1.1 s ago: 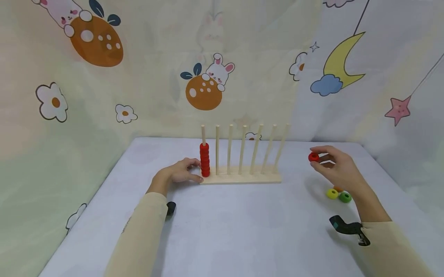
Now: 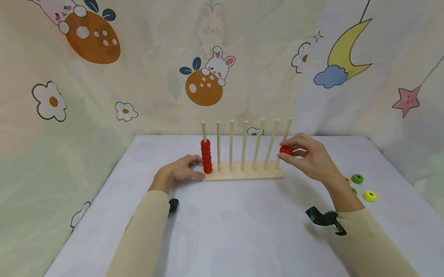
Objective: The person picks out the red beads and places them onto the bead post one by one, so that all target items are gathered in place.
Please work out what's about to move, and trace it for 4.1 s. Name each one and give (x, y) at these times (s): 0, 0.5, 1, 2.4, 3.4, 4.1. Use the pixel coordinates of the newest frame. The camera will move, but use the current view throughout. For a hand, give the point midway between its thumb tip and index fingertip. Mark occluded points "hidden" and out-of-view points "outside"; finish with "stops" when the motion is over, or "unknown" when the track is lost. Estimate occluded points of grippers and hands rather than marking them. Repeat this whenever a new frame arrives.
red wooden bead: (285, 150) (276, 145) (263, 142) (218, 133) (205, 121) (207, 137)
right hand: (283, 153) (273, 149) (259, 147) (216, 136) (205, 122) (208, 132)

